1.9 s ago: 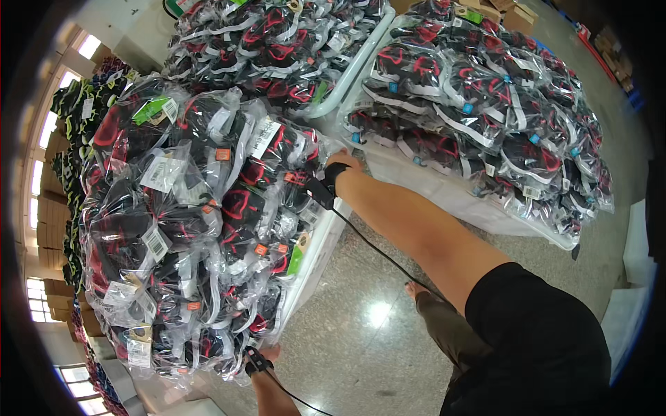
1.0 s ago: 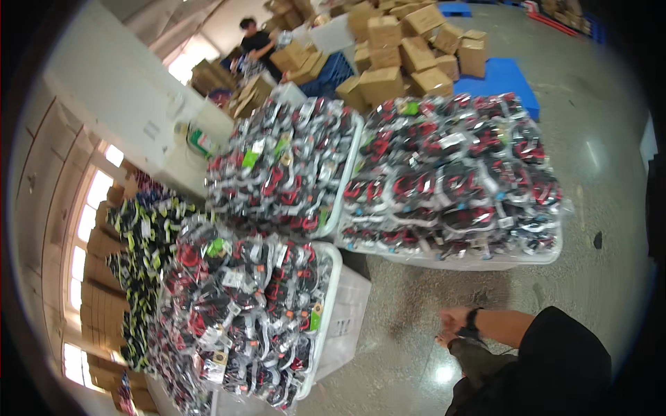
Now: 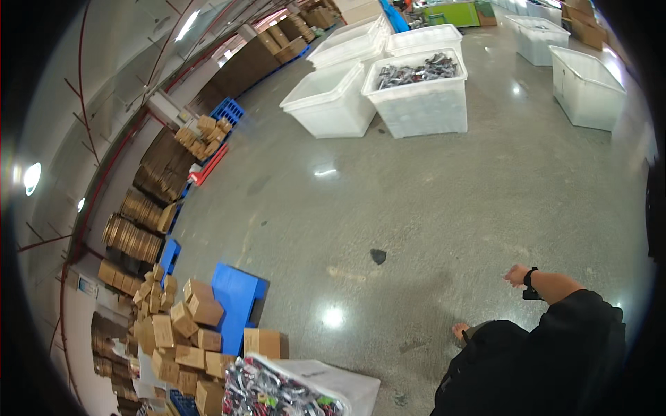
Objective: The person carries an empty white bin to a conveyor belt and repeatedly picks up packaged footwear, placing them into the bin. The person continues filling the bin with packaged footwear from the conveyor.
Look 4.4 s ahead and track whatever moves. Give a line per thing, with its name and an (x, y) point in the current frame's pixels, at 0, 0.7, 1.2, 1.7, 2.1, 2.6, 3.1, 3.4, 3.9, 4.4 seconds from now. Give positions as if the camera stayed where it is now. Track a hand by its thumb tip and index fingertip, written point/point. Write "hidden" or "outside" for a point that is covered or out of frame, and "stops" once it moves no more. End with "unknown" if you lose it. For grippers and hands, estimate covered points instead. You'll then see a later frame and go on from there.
empty white plastic bin: (326, 99) (326, 99) (326, 99) (326, 99) (326, 99) (326, 99) (329, 99) (332, 98) (331, 92) (327, 85)
left hand: (367, 393)/(375, 392) (327, 282)/(334, 287) (308, 229)/(314, 235) (314, 196)/(319, 202) (291, 174)/(296, 177) (286, 126)/(288, 129) (289, 119)/(292, 123) (287, 117)/(293, 119) (286, 110)/(292, 114) (281, 101)/(288, 105)
right hand: (503, 281)/(508, 284) (466, 213)/(472, 219) (445, 195)/(447, 200) (384, 112)/(388, 117) (362, 103)/(363, 107) (353, 83)/(356, 86) (365, 81)/(367, 87) (364, 80)/(368, 87) (360, 72)/(368, 77) (355, 60)/(362, 65)

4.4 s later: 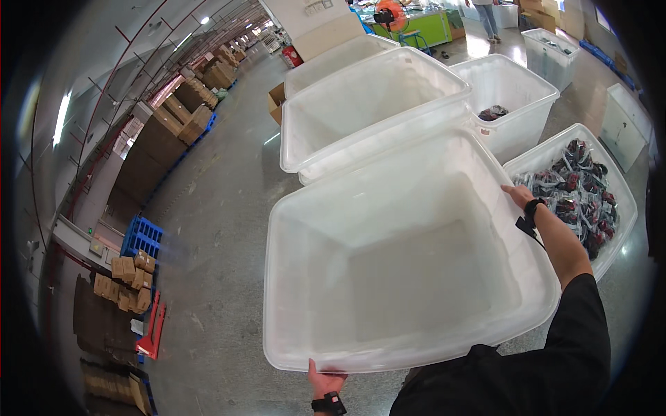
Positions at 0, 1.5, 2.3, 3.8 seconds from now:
left hand: (309, 359)/(328, 353) outside unknown

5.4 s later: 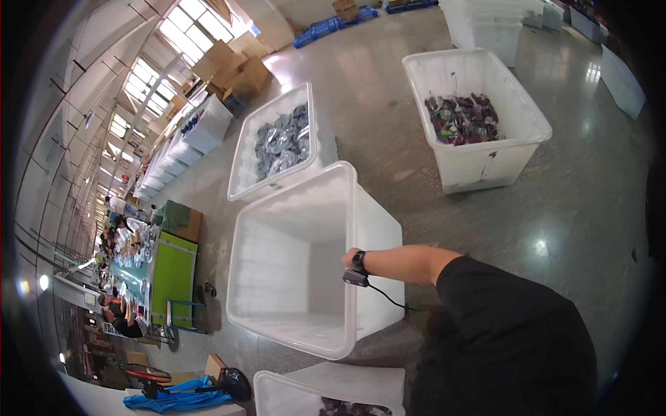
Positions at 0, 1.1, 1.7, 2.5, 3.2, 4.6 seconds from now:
empty white plastic bin: (310, 262) (233, 236) (226, 225) (203, 212) stops
left hand: outside (218, 368)/(219, 370) (202, 347)/(205, 348) (171, 317)/(174, 318) (165, 317)/(168, 319) (186, 328)/(188, 328)
right hand: (346, 263)/(347, 267) (229, 235)/(233, 237) (218, 216)/(225, 214) (185, 238)/(189, 239) (183, 242)/(186, 243) (162, 264)/(164, 264)

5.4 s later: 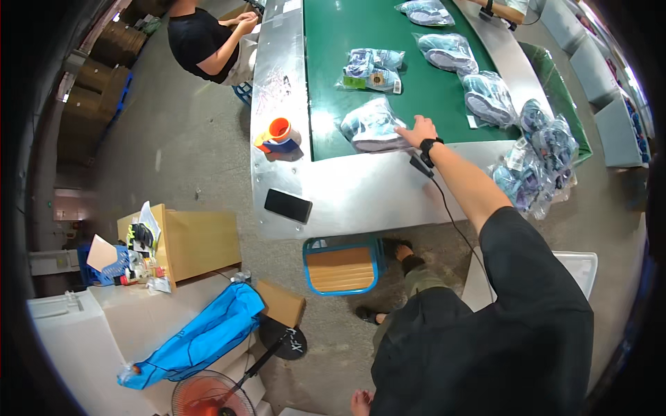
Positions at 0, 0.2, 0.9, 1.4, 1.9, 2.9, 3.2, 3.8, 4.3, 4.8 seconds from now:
bagged pair of light blue shoes: (373, 126) (367, 125) (400, 165) (409, 167) (411, 166) (403, 176) (402, 176) (377, 188) (393, 175) (439, 183)
bagged pair of light blue shoes: (489, 99) (489, 99) (489, 99) (489, 99) (489, 99) (484, 114) (483, 108) (449, 157) (460, 161) (525, 192)
left hand: (355, 390)/(358, 389) (345, 395)/(347, 393) (337, 375)/(340, 376) (339, 371)/(342, 371) (339, 353)/(345, 358) (396, 201)/(367, 184) (389, 192)/(361, 177) (360, 201)/(347, 187) (372, 171)/(374, 175) (419, 187)/(422, 173)
right hand: (398, 136)/(415, 124) (380, 141)/(396, 122) (417, 181)/(428, 157) (419, 179)/(434, 162) (484, 232)/(490, 223) (488, 118)/(501, 114) (485, 112)/(491, 100) (460, 174)/(472, 150) (467, 166)/(461, 175) (519, 215)/(518, 208)

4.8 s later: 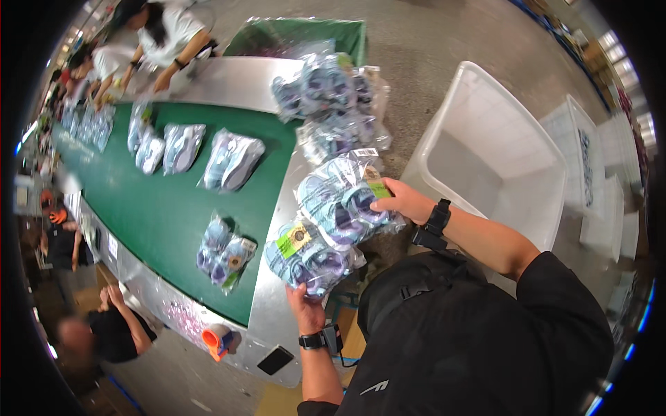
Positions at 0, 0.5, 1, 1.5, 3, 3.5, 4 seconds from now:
bagged pair of light blue shoes: (309, 260) (376, 238) (395, 189) (404, 179) (470, 176) (624, 154) hidden
bagged pair of light blue shoes: (349, 198) (464, 188) (473, 224) (444, 228) (502, 206) (632, 191) hidden
left hand: (302, 286)/(295, 268) (381, 262)/(366, 241) (399, 238)/(408, 225) (394, 228)/(409, 219) (478, 193)/(477, 189) (609, 139)/(598, 133) (433, 161)/(425, 161)
right hand: (371, 204)/(367, 190) (495, 204)/(483, 180) (507, 237)/(498, 192) (488, 222)/(477, 209) (521, 210)/(505, 204) (629, 209)/(619, 208) (552, 220)/(546, 222)

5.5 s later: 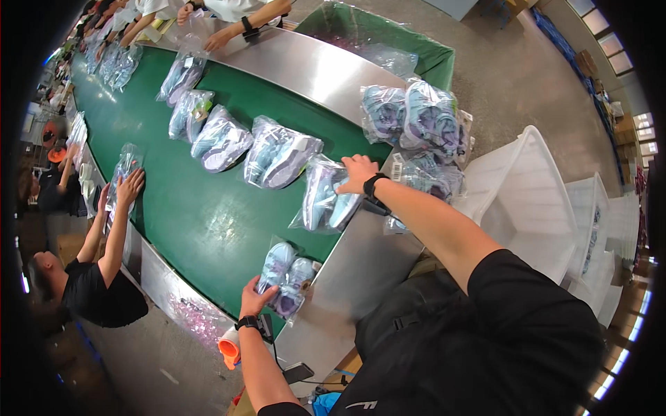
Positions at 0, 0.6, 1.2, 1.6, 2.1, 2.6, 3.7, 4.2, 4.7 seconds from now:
bagged pair of light blue shoes: (285, 279) (297, 314) (302, 310) (306, 310) (323, 309) (430, 267) (535, 187) hidden hidden
bagged pair of light blue shoes: (330, 194) (335, 265) (342, 226) (351, 230) (363, 223) (413, 214) (489, 196) stops
left hand: (276, 289)/(261, 276) (304, 331)/(296, 324) (289, 324)/(298, 315) (289, 327)/(299, 317) (295, 326)/(305, 315) (398, 281)/(395, 266) (521, 213)/(512, 202) (350, 234)/(340, 231) (316, 190)/(290, 166)
right hand: (339, 192)/(345, 165) (369, 275)/(354, 247) (359, 246)/(355, 220) (378, 255)/(372, 223) (419, 249)/(408, 222) (509, 252)/(500, 232) (539, 232)/(539, 230) (505, 215)/(499, 213) (489, 236)/(487, 228)

